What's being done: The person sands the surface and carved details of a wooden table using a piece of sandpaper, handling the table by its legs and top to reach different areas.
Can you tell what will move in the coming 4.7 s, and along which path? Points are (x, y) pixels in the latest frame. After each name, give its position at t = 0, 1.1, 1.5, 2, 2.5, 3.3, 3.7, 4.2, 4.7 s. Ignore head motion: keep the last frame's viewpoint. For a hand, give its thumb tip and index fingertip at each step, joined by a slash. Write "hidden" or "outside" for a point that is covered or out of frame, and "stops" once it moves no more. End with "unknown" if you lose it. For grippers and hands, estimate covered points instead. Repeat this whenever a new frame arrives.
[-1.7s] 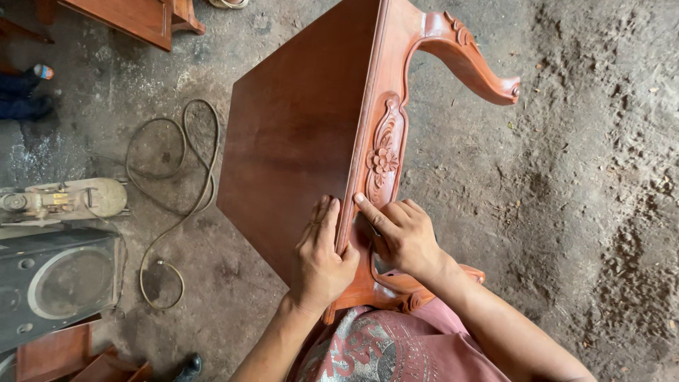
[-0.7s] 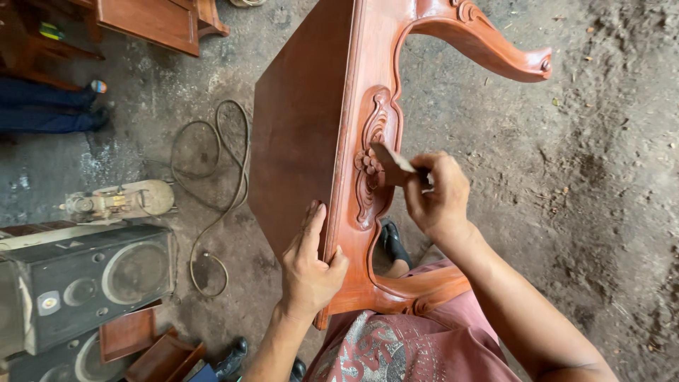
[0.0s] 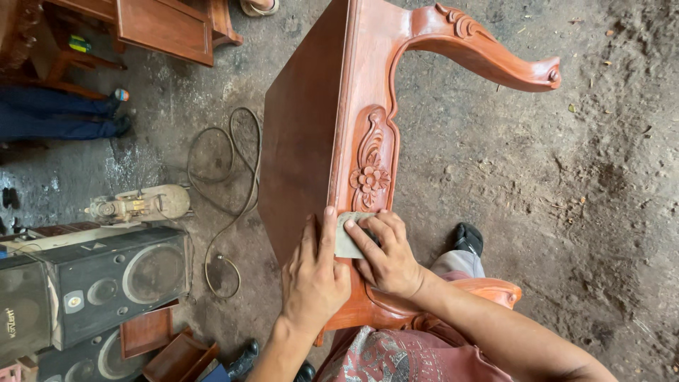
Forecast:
carved reddish wooden table: (331, 164) (300, 154) (288, 147) (306, 146) (328, 141) (319, 148) (329, 131) (347, 111) (360, 108)
piece of sandpaper: (352, 235) (396, 146) (392, 152) (425, 69) (410, 53) (458, 166) (510, 51) (537, 55) (580, 43)
left hand: (334, 256)/(328, 207) (358, 214)/(323, 156) (366, 210)/(325, 151) (362, 205)/(330, 144) (364, 201)/(338, 142) (359, 197)/(337, 145) (349, 171)/(323, 128) (358, 157)/(331, 121) (363, 161)/(336, 122)
right hand: (356, 258)/(350, 223) (401, 159)/(394, 127) (397, 168)/(393, 135) (430, 106)/(421, 80) (419, 86)/(423, 50) (466, 172)/(465, 165) (506, 69)/(513, 33) (551, 55)/(545, 32) (612, 40)/(593, 39)

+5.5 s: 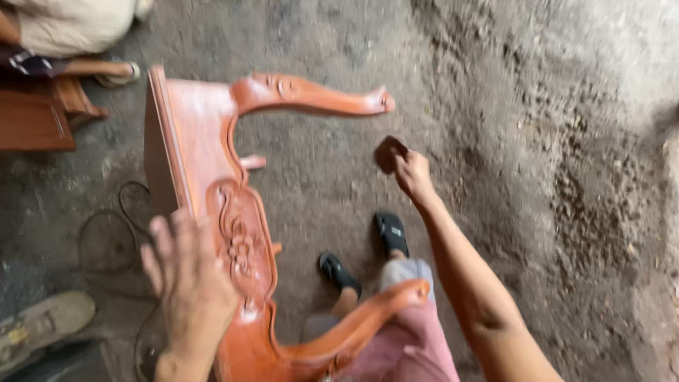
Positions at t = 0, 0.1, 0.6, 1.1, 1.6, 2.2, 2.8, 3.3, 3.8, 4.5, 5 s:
carved reddish wooden table: (207, 202) (216, 189) (251, 165) (284, 144) (262, 166) (273, 162) (268, 157) (262, 170) (264, 170) (265, 178) (289, 208)
piece of sandpaper: (389, 155) (417, 172) (394, 303) (405, 322) (428, 306) (402, 260) (398, 202) (388, 224) (402, 255) outside (369, 374)
left hand: (227, 260)/(215, 222) (267, 260)/(268, 218) (353, 280)/(354, 266) (375, 208)/(365, 202) (384, 192)/(378, 173) (379, 180)/(363, 153) (380, 175)/(365, 147) (380, 178)/(364, 151) (377, 178)/(361, 151) (338, 289)/(345, 258) (185, 281)/(172, 264)
right hand: (399, 149)/(397, 150) (417, 181)/(415, 173) (382, 312)/(378, 293) (398, 331)/(400, 321) (423, 308)/(423, 299) (409, 254)/(405, 264) (403, 218)/(393, 215) (395, 233)/(390, 229) (404, 259)/(400, 250) outside (363, 370)/(384, 368)

